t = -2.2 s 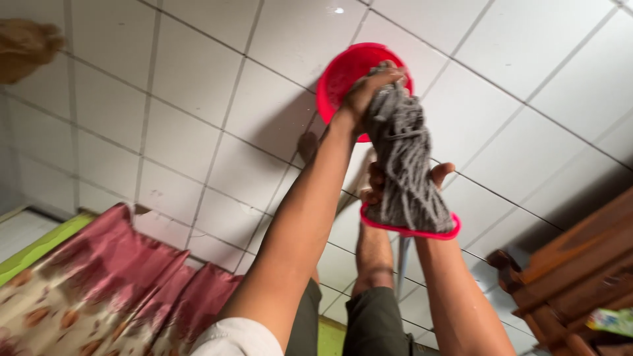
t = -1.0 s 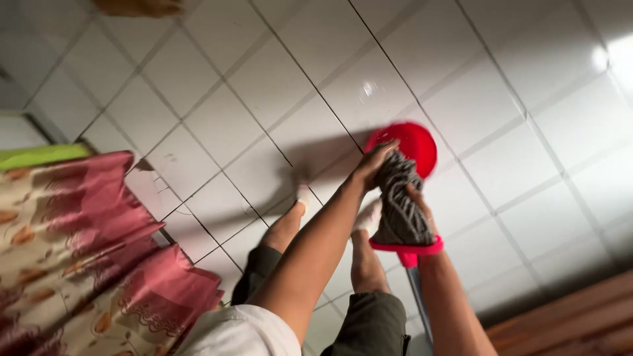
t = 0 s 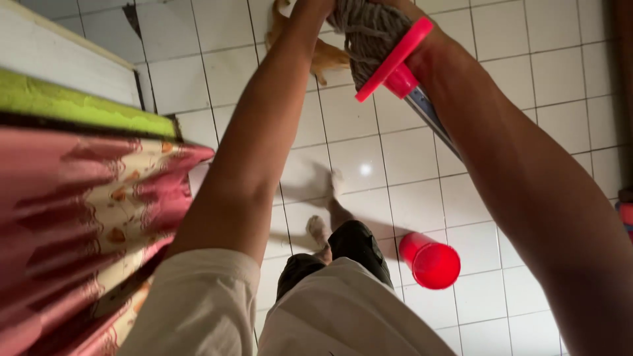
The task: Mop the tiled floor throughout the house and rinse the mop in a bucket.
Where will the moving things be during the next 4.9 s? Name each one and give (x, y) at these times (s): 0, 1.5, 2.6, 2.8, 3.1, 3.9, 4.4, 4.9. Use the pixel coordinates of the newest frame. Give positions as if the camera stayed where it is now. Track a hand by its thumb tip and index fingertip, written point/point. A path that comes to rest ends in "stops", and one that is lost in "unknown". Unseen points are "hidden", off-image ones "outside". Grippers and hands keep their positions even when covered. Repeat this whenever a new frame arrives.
string mop with red head and blue handle: (398, 81) outside outside outside outside outside outside outside
right hand: outside/(353, 15) outside outside outside outside outside unknown

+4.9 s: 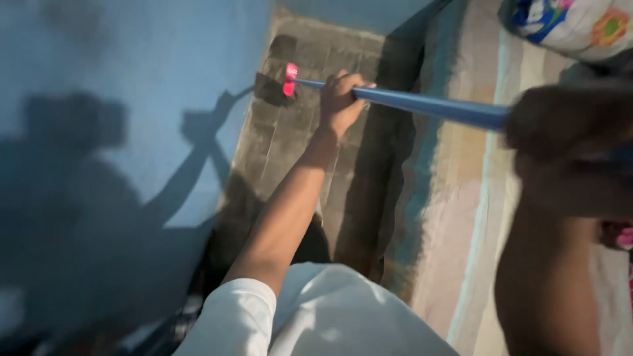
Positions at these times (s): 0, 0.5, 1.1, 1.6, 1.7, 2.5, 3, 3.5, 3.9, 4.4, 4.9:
string mop with red head and blue handle: (371, 95) (337, 41) outside outside outside (395, 5) (414, 38) (339, 45) (430, 71) (375, 95) (331, 95)
left hand: (374, 86)/(362, 93) (367, 81)/(363, 80) (454, 27)/(438, 38) (485, 30)/(473, 40) (480, 27)/(469, 37) (439, 42)/(427, 48) (456, 77)/(449, 79) (379, 80)/(372, 85) (470, 112)/(467, 111) (425, 130)/(420, 128) (377, 130)/(369, 131)

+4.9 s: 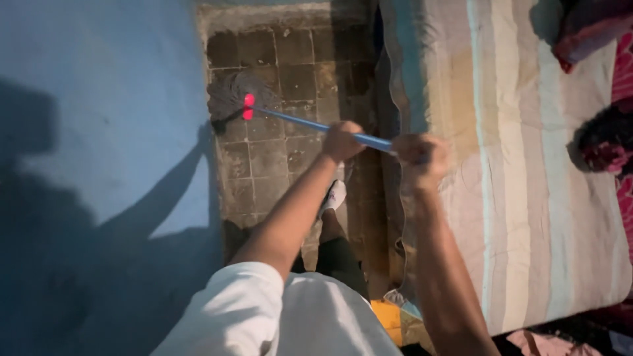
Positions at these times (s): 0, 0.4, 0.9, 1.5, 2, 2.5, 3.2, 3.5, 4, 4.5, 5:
string mop with red head and blue handle: (312, 125) (405, 149) (341, 158) (367, 184) (434, 219) (310, 249) (440, 284) (390, 304) (322, 312) outside (408, 354)
left hand: (368, 139)/(358, 140) (449, 176)/(441, 178) (401, 169)/(393, 167) (425, 186)/(415, 185) (478, 227)/(471, 228) (351, 236)/(345, 237) (481, 279)/(474, 280) (444, 297)/(431, 292) (355, 287)/(352, 285) (502, 354)/(491, 348) (444, 335)/(443, 333)
right hand: (430, 140)/(414, 156) (520, 198)/(500, 223) (493, 176)/(471, 192) (523, 210)/(494, 211) (613, 292)/(574, 291) (421, 300)/(407, 298) outside outside outside outside outside

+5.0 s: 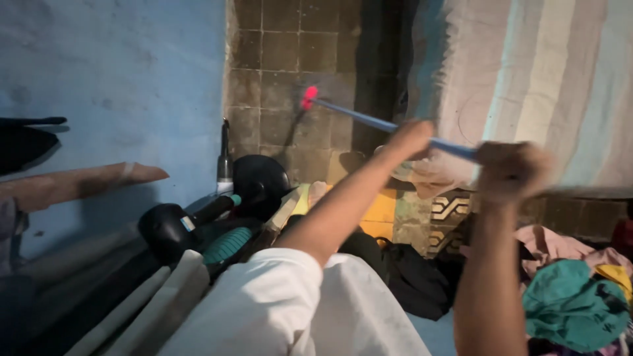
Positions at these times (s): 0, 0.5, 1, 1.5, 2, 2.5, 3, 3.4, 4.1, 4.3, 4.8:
string mop with red head and blue handle: (374, 122) (328, 126) (426, 158) (330, 168) (410, 201) (390, 236) (487, 293) (611, 312) outside outside outside
left hand: (427, 141)/(425, 141) (376, 149)/(374, 147) (476, 178)/(466, 182) (375, 181)/(375, 180) (468, 215)/(465, 219) (442, 262)/(440, 255) (518, 328)/(513, 323) (577, 343)/(580, 334) outside outside outside
right hand: (538, 159)/(513, 175) (450, 157)/(436, 171) (580, 221)/(542, 238) (447, 200)/(432, 211) (581, 273)/(568, 274) (568, 348)/(518, 335) outside outside outside outside outside

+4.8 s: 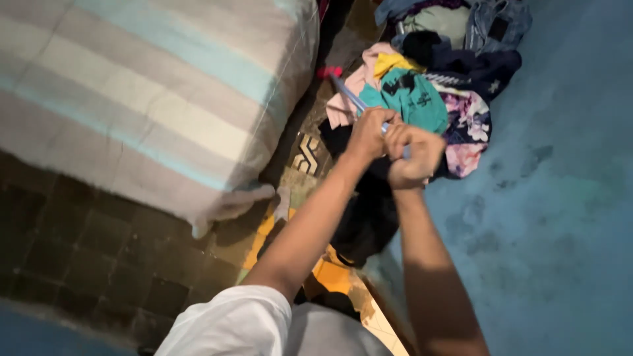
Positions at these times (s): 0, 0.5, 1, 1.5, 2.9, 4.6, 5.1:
string mop with red head and blue handle: (357, 102) (354, 220) (384, 278) outside outside hidden hidden
left hand: (404, 127)/(393, 129) (423, 202)/(412, 205) (439, 280)/(443, 273) (339, 314)/(334, 313) (385, 340)/(381, 340) unknown
right hand: (418, 135)/(402, 154) (560, 227)/(510, 247) outside outside outside unknown

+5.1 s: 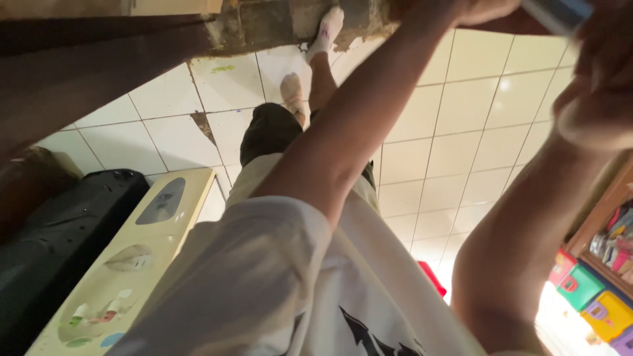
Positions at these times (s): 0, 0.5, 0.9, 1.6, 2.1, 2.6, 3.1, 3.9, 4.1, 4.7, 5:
string mop with red head and blue handle: hidden (373, 34) (381, 98) (379, 163) (264, 203) (356, 199) (259, 273) (273, 276) (287, 283) (373, 256) (386, 243)

